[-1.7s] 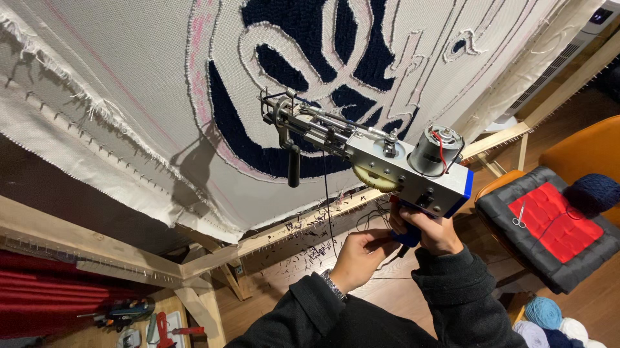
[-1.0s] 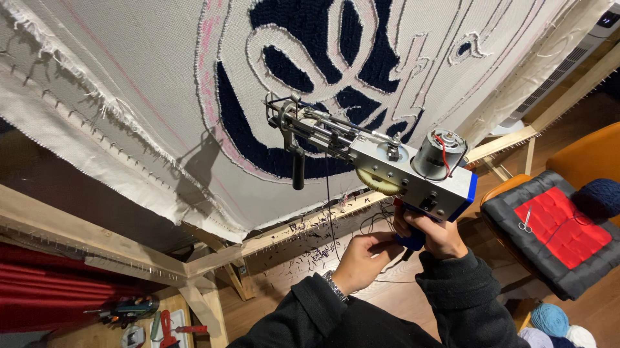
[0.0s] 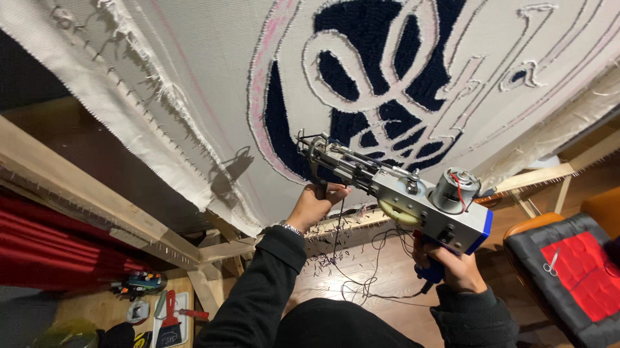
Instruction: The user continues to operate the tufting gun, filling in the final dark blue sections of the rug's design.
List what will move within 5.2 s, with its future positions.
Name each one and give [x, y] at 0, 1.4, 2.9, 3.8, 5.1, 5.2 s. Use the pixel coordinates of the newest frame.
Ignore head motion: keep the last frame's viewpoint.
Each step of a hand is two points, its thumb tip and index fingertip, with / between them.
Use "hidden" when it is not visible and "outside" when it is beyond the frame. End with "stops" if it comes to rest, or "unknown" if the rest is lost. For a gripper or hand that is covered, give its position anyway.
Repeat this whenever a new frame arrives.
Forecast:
silver and blue tufting gun: [402, 196] [407, 190] [366, 188] [353, 175] [355, 161] [355, 159]
left hand: [347, 196]/[347, 196] [346, 199]/[343, 201] [312, 189]/[304, 197] [281, 175]/[271, 183] [272, 159]/[261, 168] [271, 157]/[259, 164]
right hand: [426, 253]/[417, 244] [425, 242]/[430, 250] [382, 241]/[387, 238] [367, 224]/[369, 219] [368, 217]/[367, 202] [368, 217]/[366, 205]

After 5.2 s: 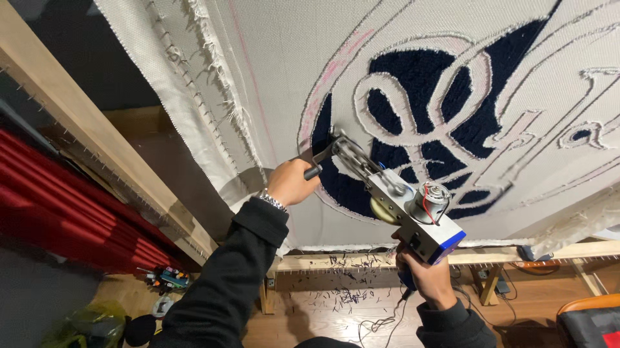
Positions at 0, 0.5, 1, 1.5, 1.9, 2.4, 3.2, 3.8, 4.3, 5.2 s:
silver and blue tufting gun: [394, 196] [398, 192] [401, 183] [403, 174] [407, 170] [413, 165] [459, 200] [473, 213] [467, 219] [482, 223]
dark blue yarn strand: hidden hidden hidden hidden hidden hidden [394, 228] [399, 242] [405, 244] [405, 244]
left hand: [313, 183]/[302, 188] [314, 178]/[304, 185] [311, 169]/[300, 175] [311, 159]/[297, 165] [310, 153]/[296, 159] [311, 145]/[296, 151] [381, 194]/[406, 180] [399, 214]/[406, 215] [377, 223]/[385, 201] [345, 137]/[340, 99]
right hand: [402, 257]/[401, 244] [406, 253]/[403, 236] [410, 246]/[409, 226] [410, 241]/[408, 221] [410, 238]/[406, 219] [416, 234]/[414, 212] [468, 281]/[465, 259] [487, 332]/[487, 306] [507, 309]/[494, 295] [474, 317]/[495, 304]

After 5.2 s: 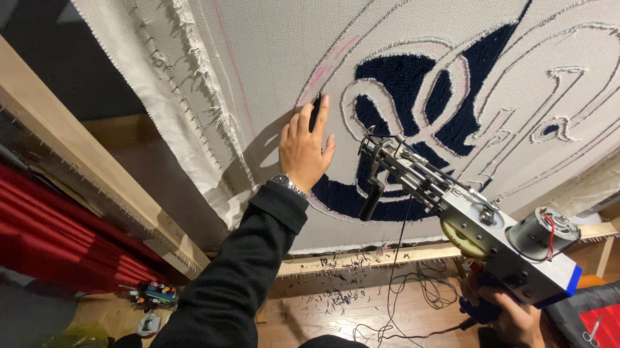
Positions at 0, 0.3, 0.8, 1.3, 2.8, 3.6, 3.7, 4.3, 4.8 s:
silver and blue tufting gun: [465, 217] [459, 216] [465, 216] [467, 218] [459, 215] [447, 225] [448, 226] [447, 230] [417, 233]
dark blue yarn strand: [399, 244] [399, 244] [399, 244] [399, 244] [399, 244] [376, 257] [375, 257] [377, 260] [354, 252]
left hand: [332, 140]/[326, 103] [328, 126]/[323, 108] [321, 103]/[321, 102] [318, 102]/[319, 101] [338, 154]/[339, 160] [387, 238]/[384, 240] [386, 239]/[381, 242] [387, 245]/[387, 234] [369, 227]/[365, 229]
right hand: [463, 308]/[481, 293] [481, 294]/[470, 282] [487, 293]/[477, 279] [487, 293]/[480, 274] [483, 290]/[471, 275] [481, 300]/[463, 279] [482, 302]/[466, 280] [471, 292]/[454, 268] [437, 297]/[435, 284]

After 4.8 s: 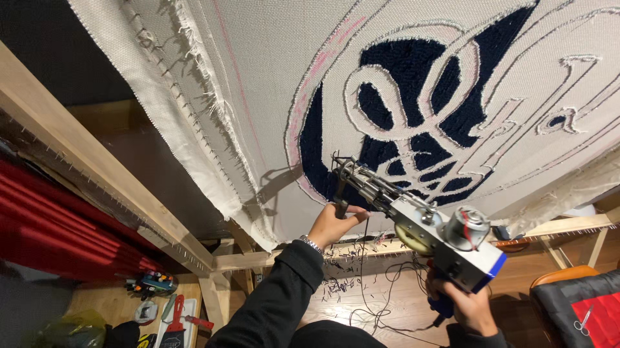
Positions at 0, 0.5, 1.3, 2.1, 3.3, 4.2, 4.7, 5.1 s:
silver and blue tufting gun: [417, 222] [400, 221] [394, 215] [361, 206] [383, 194] [387, 182] [390, 179] [388, 177]
left hand: [369, 216]/[365, 218] [347, 216]/[341, 224] [343, 211]/[336, 219] [316, 186]/[294, 198] [312, 188]/[304, 200] [310, 179]/[299, 188] [310, 172]/[299, 182] [308, 171]/[298, 181]
right hand: [435, 286]/[433, 273] [416, 284]/[415, 276] [413, 276]/[414, 274] [381, 263]/[385, 255] [396, 253]/[401, 255] [402, 245]/[405, 231] [401, 242]/[402, 230] [406, 240]/[408, 222]

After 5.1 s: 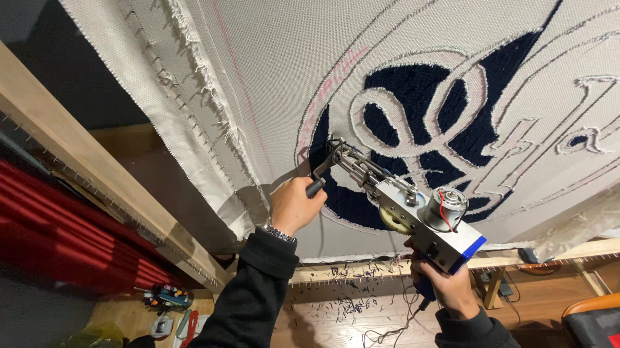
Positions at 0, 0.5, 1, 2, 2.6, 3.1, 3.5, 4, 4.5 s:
silver and blue tufting gun: [400, 202] [402, 201] [407, 197] [412, 180] [416, 171] [421, 175] [445, 196] [473, 209] [463, 216]
dark blue yarn strand: [386, 255] [386, 255] [386, 255] [386, 255] [386, 255] [386, 255] [382, 244] [383, 253] [377, 265]
left hand: [319, 196]/[308, 207] [320, 195]/[309, 207] [324, 191]/[313, 206] [322, 175]/[313, 190] [320, 164]/[304, 181] [324, 164]/[308, 180] [379, 196]/[392, 182] [395, 205]/[401, 201] [391, 227]/[390, 227]
right hand: [421, 268]/[423, 248] [423, 268]/[429, 243] [423, 258]/[416, 244] [429, 250]/[427, 232] [434, 243]/[435, 223] [442, 245]/[435, 229] [466, 275]/[458, 252] [494, 291]/[484, 260] [495, 302]/[477, 276]

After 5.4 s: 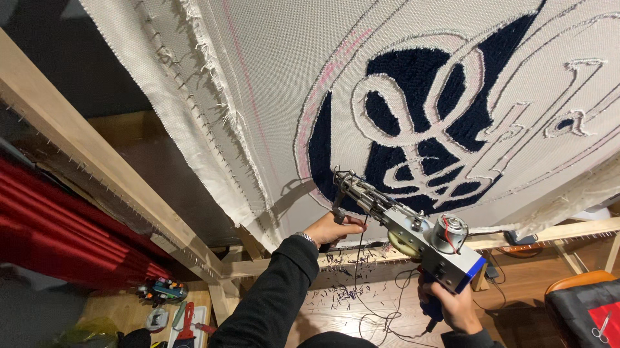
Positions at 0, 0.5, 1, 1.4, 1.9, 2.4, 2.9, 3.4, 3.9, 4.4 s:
silver and blue tufting gun: [407, 228] [402, 222] [385, 206] [385, 207] [391, 203] [393, 199] [394, 190] [397, 183] [401, 179] [404, 175]
dark blue yarn strand: [359, 251] [357, 244] [352, 223] [352, 223] [352, 223] hidden hidden hidden hidden hidden
left hand: [363, 232]/[366, 233] [360, 228]/[361, 229] [346, 198]/[324, 207] [345, 200]/[318, 205] [346, 198]/[318, 205] [346, 192]/[320, 200] [345, 185]/[312, 188] [347, 178]/[314, 182] stops
right hand: [427, 287]/[423, 279] [422, 281]/[418, 274] [400, 266]/[405, 260] [404, 266]/[409, 263] [406, 261]/[410, 260] [409, 261]/[413, 255] [409, 253]/[412, 246] [411, 245]/[409, 229] [413, 235]/[411, 213] [420, 234]/[413, 221]

